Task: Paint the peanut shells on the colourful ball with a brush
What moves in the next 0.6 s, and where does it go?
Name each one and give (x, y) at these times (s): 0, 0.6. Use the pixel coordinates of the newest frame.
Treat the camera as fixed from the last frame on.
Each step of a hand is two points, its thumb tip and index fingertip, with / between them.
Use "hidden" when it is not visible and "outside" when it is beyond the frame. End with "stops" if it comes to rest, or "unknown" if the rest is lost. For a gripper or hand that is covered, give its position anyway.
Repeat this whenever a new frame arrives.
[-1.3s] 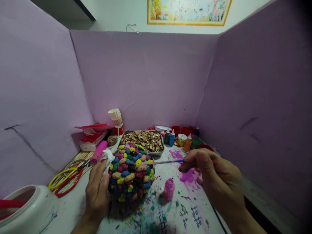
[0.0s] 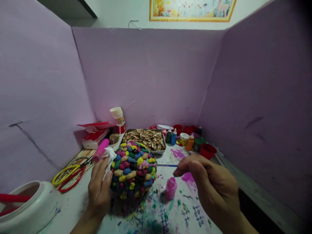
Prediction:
right hand: (188, 161)/(180, 175) (185, 168)/(176, 179)

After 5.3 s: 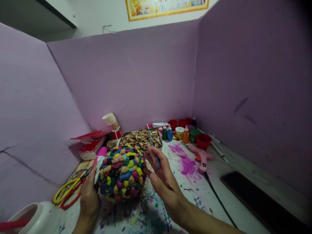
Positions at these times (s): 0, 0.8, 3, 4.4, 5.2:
blue paintbrush: (153, 144) (181, 153) (155, 161) (151, 160) (154, 157)
left hand: (95, 181)/(98, 167) (99, 179)/(97, 166) (93, 171)/(101, 164) (95, 170)/(101, 165) (93, 166)/(101, 169)
right hand: (151, 173)/(151, 149) (183, 139)/(186, 154) (164, 154)/(159, 161) (157, 146)/(161, 155) (163, 142)/(164, 150)

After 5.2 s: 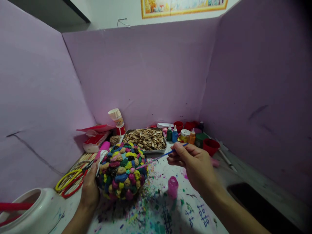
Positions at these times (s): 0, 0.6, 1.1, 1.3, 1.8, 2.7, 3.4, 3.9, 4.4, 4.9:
blue paintbrush: (161, 157) (162, 162) (164, 164) (167, 164) (185, 162) (186, 166) (163, 158) (161, 159) (160, 163) (162, 161)
left hand: (97, 159)/(104, 163) (98, 159)/(106, 160) (103, 161)/(106, 163) (101, 161)/(106, 163) (98, 166)/(103, 167) unknown
right hand: (172, 142)/(172, 151) (171, 153)/(167, 160) (171, 157)/(167, 165) (174, 156)/(170, 164) (188, 147)/(196, 165) (185, 153)/(193, 168) (171, 149)/(169, 155) (171, 150)/(168, 155) (168, 155)/(164, 162) (169, 153)/(165, 160)

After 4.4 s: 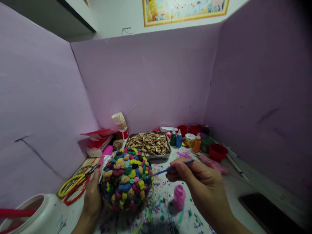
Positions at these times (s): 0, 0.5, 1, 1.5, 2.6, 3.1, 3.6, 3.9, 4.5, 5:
blue paintbrush: (167, 170) (169, 168) (171, 168) (171, 169) (197, 167) (181, 184) (197, 173) (195, 160) (185, 155) (176, 158)
right hand: (175, 162)/(170, 170) (175, 160)/(172, 167) (179, 159)/(175, 164) (178, 161)/(173, 167) (198, 151)/(203, 168) (179, 180)/(195, 191) (199, 158)/(206, 174) (204, 145)/(201, 157) (197, 144)/(193, 151) (184, 151)/(178, 156)

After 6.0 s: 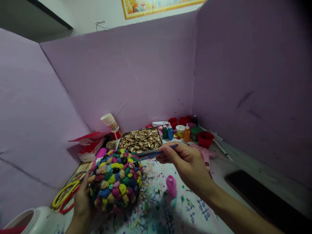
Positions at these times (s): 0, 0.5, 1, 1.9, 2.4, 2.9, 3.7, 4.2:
colourful peanut shell ball: (116, 181) (115, 181) (114, 184) (114, 183) (114, 184) (107, 187) (114, 184) (113, 185)
blue paintbrush: (154, 154) (155, 157) (154, 161) (155, 173) (152, 174) (149, 174) (184, 158) (172, 169)
white tissue: hidden hidden hidden (99, 162) (98, 163) (71, 174) (89, 177) (88, 178)
left hand: (95, 176)/(99, 165) (95, 176)/(100, 165) (95, 173)/(103, 166) (96, 177)/(100, 166) (97, 178)/(100, 167) (71, 176)/(65, 173) (86, 189)/(91, 181) (85, 189)/(91, 182)
right hand: (162, 147)/(159, 153) (162, 151)/(159, 157) (164, 154)/(160, 163) (168, 174)/(160, 180) (165, 177)/(157, 182) (163, 176)/(156, 183) (187, 142)/(190, 158) (168, 158)/(181, 171)

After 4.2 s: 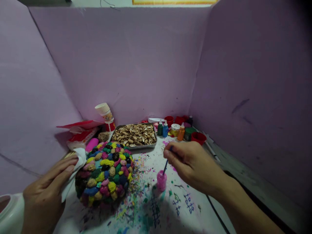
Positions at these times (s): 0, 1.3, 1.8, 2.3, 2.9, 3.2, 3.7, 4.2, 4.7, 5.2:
blue paintbrush: (167, 163) (153, 154) (151, 157) (151, 155) (152, 154) (152, 154) (152, 155) (153, 153) (151, 155) (153, 154)
left hand: (72, 177)/(80, 171) (68, 174)/(77, 165) (68, 172)/(78, 166) (68, 181)/(81, 168) (69, 181)/(79, 169) (67, 185)/(78, 167) (66, 185)/(77, 167) (68, 184)/(78, 166) (68, 181)/(78, 168) (71, 180)/(79, 169)
right hand: (164, 153)/(176, 167) (164, 147)/(159, 154) (159, 152)/(154, 160) (161, 149)/(157, 156) stops

